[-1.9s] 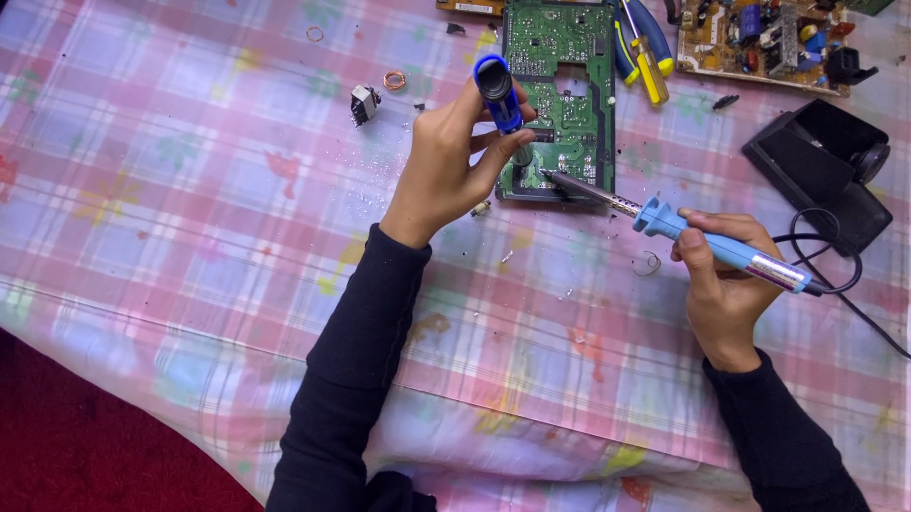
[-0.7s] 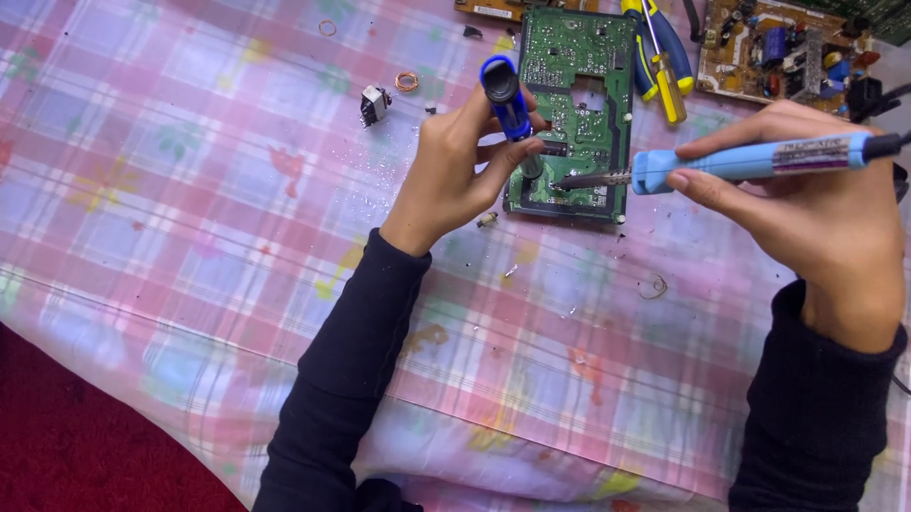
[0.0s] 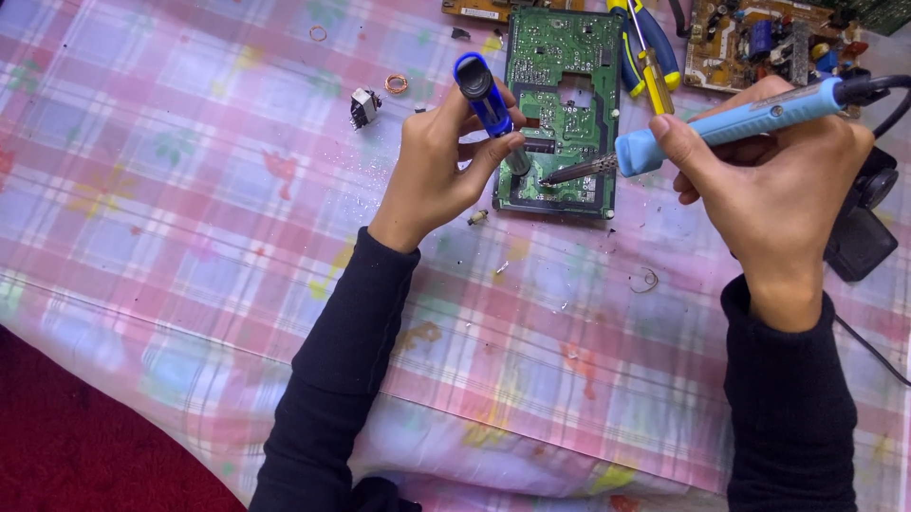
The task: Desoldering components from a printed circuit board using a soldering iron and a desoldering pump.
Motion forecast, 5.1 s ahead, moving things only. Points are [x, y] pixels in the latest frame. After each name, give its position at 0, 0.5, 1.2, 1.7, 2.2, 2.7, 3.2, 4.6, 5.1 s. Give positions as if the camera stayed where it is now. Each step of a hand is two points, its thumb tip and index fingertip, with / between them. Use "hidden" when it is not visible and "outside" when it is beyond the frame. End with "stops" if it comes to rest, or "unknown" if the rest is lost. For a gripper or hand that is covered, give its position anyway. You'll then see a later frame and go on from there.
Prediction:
light blue soldering iron: [697, 134] [700, 133] [698, 135] [695, 135] [690, 139] [689, 151] [692, 156] [699, 146] [694, 145]
blue desoldering pump: [490, 107] [489, 104] [493, 107] [464, 82] [445, 138] [436, 118] [482, 95] [498, 119] [495, 118]
left hand: [521, 136]/[510, 102] [521, 136]/[508, 100] [523, 140]/[513, 104] [497, 110]/[483, 72] [468, 166]/[452, 157] [424, 122]/[408, 126] [506, 119]/[507, 80] [525, 144]/[515, 107] [522, 143]/[512, 106]
right hand: [656, 101]/[691, 134] [654, 106]/[694, 133] [649, 110]/[695, 137] [650, 111]/[695, 134] [640, 124]/[690, 141] [638, 154]/[675, 138] [635, 167]/[672, 152] [647, 137]/[678, 144] [643, 139]/[675, 146]

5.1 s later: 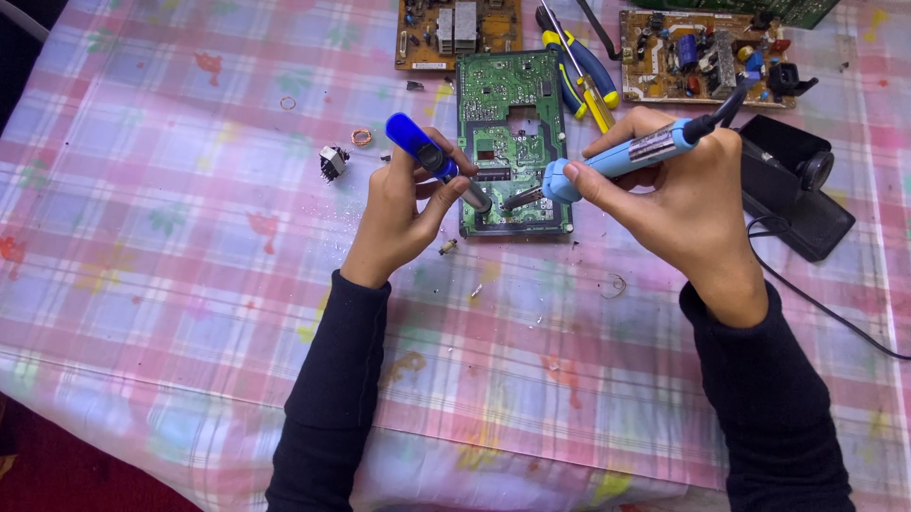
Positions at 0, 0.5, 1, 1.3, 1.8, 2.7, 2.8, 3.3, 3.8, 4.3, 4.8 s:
light blue soldering iron: [606, 162] [607, 162] [604, 159] [604, 157] [611, 160] [741, 251] [743, 253] [750, 255] [755, 252] [772, 248] [799, 237]
blue desoldering pump: [436, 161] [433, 157] [432, 158] [432, 157] [414, 145] [512, 213] [503, 213] [491, 189] [488, 203] [475, 177] [489, 188]
green circuit board with cutout: [512, 144] [512, 144] [512, 144] [512, 144] [512, 144] [511, 161] [513, 161] [511, 167] [514, 173] [524, 186] [530, 195]
left hand: [463, 179]/[448, 148] [462, 177]/[447, 146] [462, 177]/[447, 147] [462, 178]/[447, 146] [445, 159]/[428, 135] [544, 225]/[532, 203] [540, 219]/[525, 199] [522, 200]/[509, 176] [525, 212]/[508, 184] [505, 189]/[492, 166] [520, 204]/[509, 180]
right hand: [562, 163]/[590, 165] [564, 161]/[591, 162] [563, 155]/[590, 159] [564, 155]/[592, 156] [574, 155]/[593, 146] [727, 232]/[738, 241] [729, 235]/[738, 244] [738, 233]/[751, 243] [746, 229]/[754, 244] [770, 223]/[783, 240] [804, 211]/[807, 225]

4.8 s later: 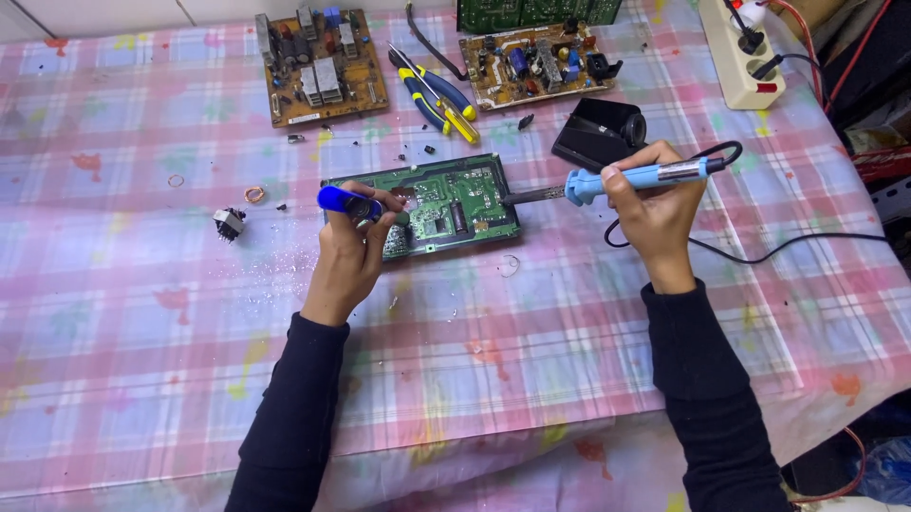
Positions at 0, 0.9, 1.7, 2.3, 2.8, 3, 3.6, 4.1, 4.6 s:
light blue soldering iron: [612, 182] [627, 197] [623, 196] [621, 187] stops
blue desoldering pump: [359, 206] [397, 233] [401, 226] [401, 223] [445, 169] [445, 185] [442, 184] stops
left hand: [390, 213]/[374, 195] [433, 233]/[415, 217] [432, 229]/[418, 216] [436, 228]/[421, 212] [474, 179]/[461, 158] [476, 193]/[461, 172] [472, 193]/[459, 173] [465, 192]/[451, 174] [466, 192]/[451, 174]
right hand: [606, 162]/[615, 172] [631, 176]/[638, 189] [633, 178]/[639, 191] [632, 162]/[637, 169] [636, 161]/[638, 167] [638, 161]/[641, 167] [635, 164]/[642, 158] [635, 164]/[639, 168] [634, 164]/[640, 169]

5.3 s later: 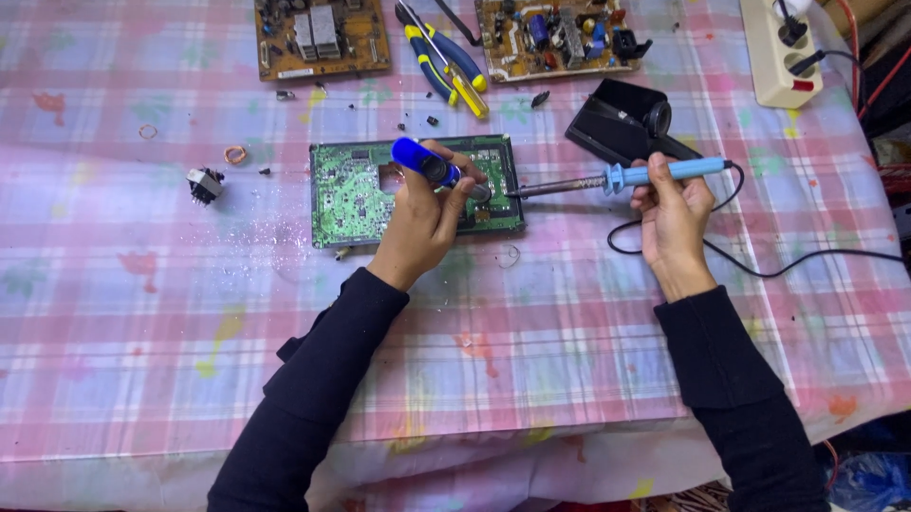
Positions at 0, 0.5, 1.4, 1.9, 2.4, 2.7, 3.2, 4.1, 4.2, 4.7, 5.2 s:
light blue soldering iron: [633, 176] [634, 175] [635, 172] [635, 174] [636, 177] [639, 178] [657, 174] [642, 176] stops
blue desoldering pump: [434, 166] [436, 168] [440, 169] [437, 166] [436, 166] [446, 167] [490, 153] [361, 155] [382, 161] [382, 160] [383, 180]
left hand: [467, 179]/[452, 158] [468, 179]/[452, 155] [475, 179]/[460, 154] [472, 175]/[457, 153] [470, 169]/[455, 149] [478, 173]/[464, 152] [519, 174]/[510, 147] [396, 154]/[386, 141] [419, 170]/[400, 147] [416, 170]/[401, 153] [421, 186]/[407, 173]
right hand: [654, 154]/[658, 162] [650, 151]/[656, 158] [658, 149]/[661, 158] [664, 148]/[666, 159] [662, 151]/[666, 162] [665, 152]/[669, 164] [685, 147]/[692, 159] [673, 153]/[678, 162] stops

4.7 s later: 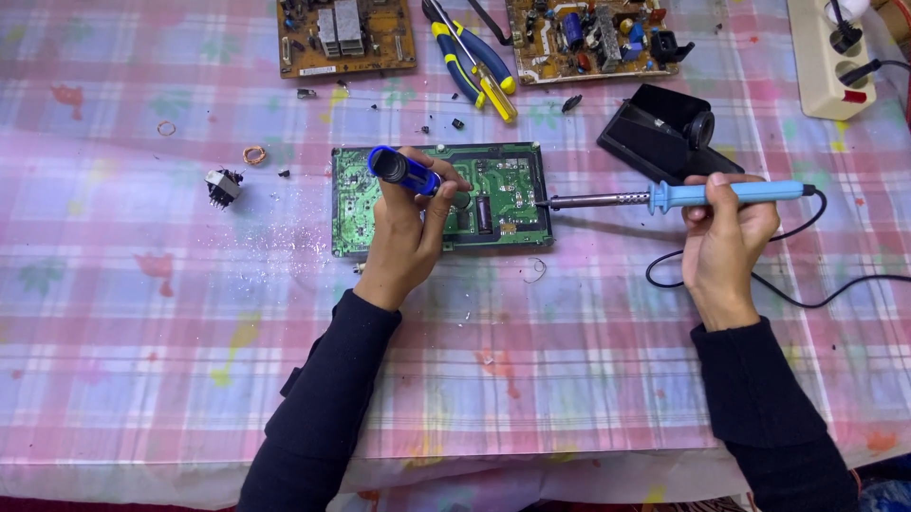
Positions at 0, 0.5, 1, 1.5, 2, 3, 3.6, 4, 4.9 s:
light blue soldering iron: [685, 195] [684, 198] [685, 203] [676, 203] [668, 206] [619, 135] [619, 149] [614, 157] [602, 117]
blue desoldering pump: [413, 175] [413, 197] [438, 188] [435, 188] [434, 189] [444, 190] [445, 193] [444, 196] [413, 219]
green circuit board with cutout: [440, 198] [438, 192] [441, 190] [437, 191] [435, 192] [414, 197] stops
left hand: [448, 186]/[433, 168] [453, 204]/[438, 190] [473, 204]/[456, 182] [468, 202]/[452, 183] [469, 204]/[452, 185] [471, 212]/[455, 188] [475, 215]/[458, 195] [475, 216]/[457, 198] [446, 210]/[419, 194]
right hand: [716, 176]/[722, 183] [719, 176]/[725, 187] [720, 182]/[728, 192] [713, 182]/[720, 193] [703, 185]/[710, 196] [617, 95]/[635, 109] [602, 122]/[627, 141] [599, 141]/[626, 144] [577, 120]/[603, 107]

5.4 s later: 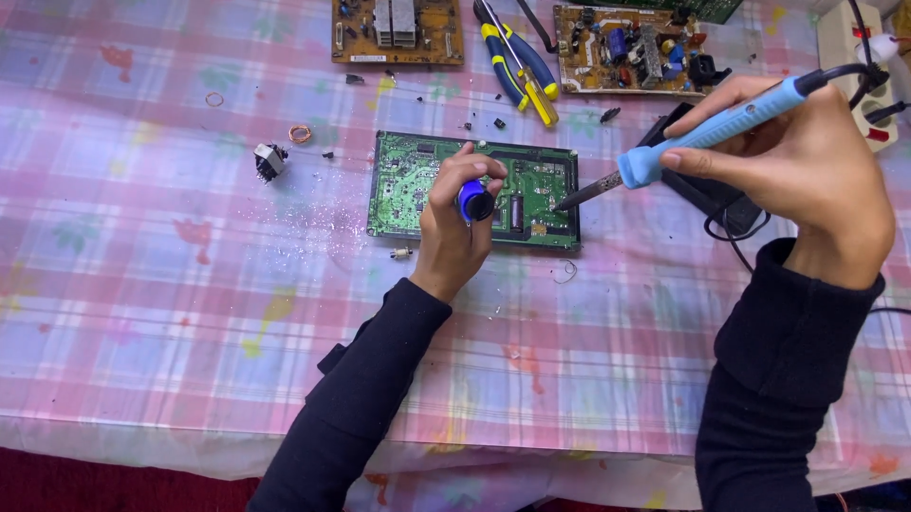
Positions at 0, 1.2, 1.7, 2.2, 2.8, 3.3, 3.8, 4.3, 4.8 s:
light blue soldering iron: [675, 149] [665, 148] [668, 136] [668, 124] [665, 136] [665, 145] [667, 136] [699, 151] [709, 190]
blue desoldering pump: [475, 202] [484, 201] [437, 183] [444, 207] [433, 190] [474, 197] [499, 180] [516, 193] [513, 186]
left hand: [493, 187]/[483, 174] [503, 193]/[490, 179] [498, 200]/[439, 187] [493, 223]/[443, 211] [437, 183]/[413, 196] [509, 188]/[489, 159] [525, 201]/[509, 167] [543, 222]/[535, 185] [542, 214]/[530, 181]
right hand: [658, 159]/[674, 131] [649, 156]/[663, 130] [659, 137]/[693, 99] [650, 106]/[706, 125] [647, 138]/[678, 121] [652, 153]/[669, 132] [654, 132]/[683, 117] [696, 134]/[716, 130] [737, 170]/[750, 181]

